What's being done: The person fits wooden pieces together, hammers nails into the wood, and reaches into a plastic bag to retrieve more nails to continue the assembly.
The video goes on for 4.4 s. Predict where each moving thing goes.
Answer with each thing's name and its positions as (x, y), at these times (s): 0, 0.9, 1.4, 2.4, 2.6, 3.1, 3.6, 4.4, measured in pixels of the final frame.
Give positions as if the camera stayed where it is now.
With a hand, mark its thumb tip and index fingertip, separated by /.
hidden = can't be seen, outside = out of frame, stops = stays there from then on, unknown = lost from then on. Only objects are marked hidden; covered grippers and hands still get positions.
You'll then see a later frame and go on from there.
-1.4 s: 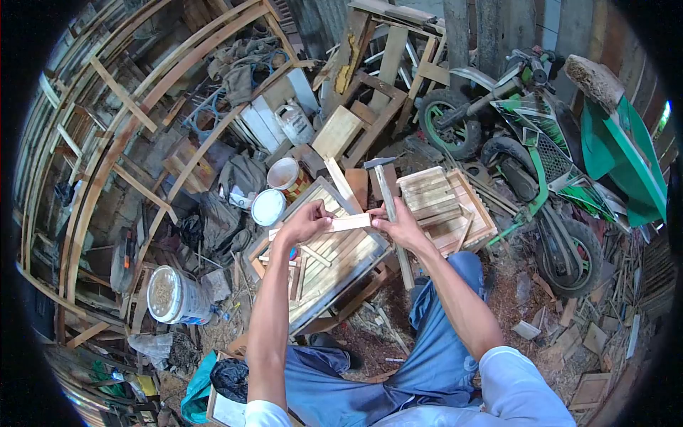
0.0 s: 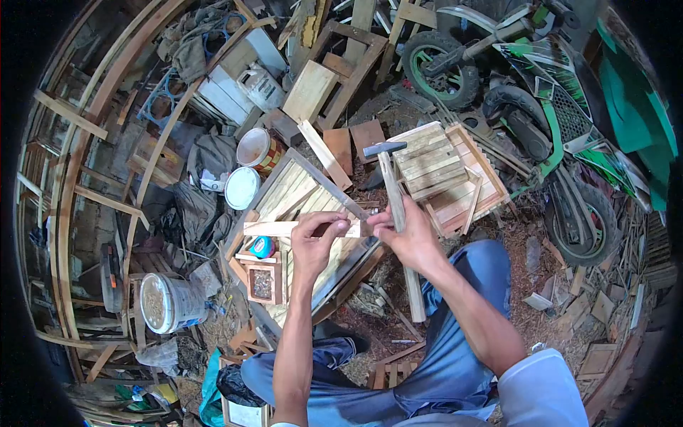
wooden-handled hammer: (398, 213) (396, 191) (393, 190) (394, 194) (394, 194) (395, 191) (390, 194) (371, 255)
pale wooden frame assembly: (302, 228) (303, 216) (304, 221) (306, 219) (307, 217) (308, 212) (296, 221) (283, 230)
left hand: (344, 225)/(342, 217) (352, 234)/(351, 229) (351, 241)/(352, 230) (354, 240)/(348, 239) (352, 239)/(351, 232) (353, 230)/(351, 223) (345, 223)/(346, 216) (348, 226)/(344, 220)
right hand: (377, 229)/(386, 210) (363, 226)/(381, 212) (363, 231)/(381, 210) (365, 236)/(383, 211) (362, 232)/(383, 212) (371, 228)/(384, 208) (380, 203)/(385, 208) (381, 289)/(396, 280)

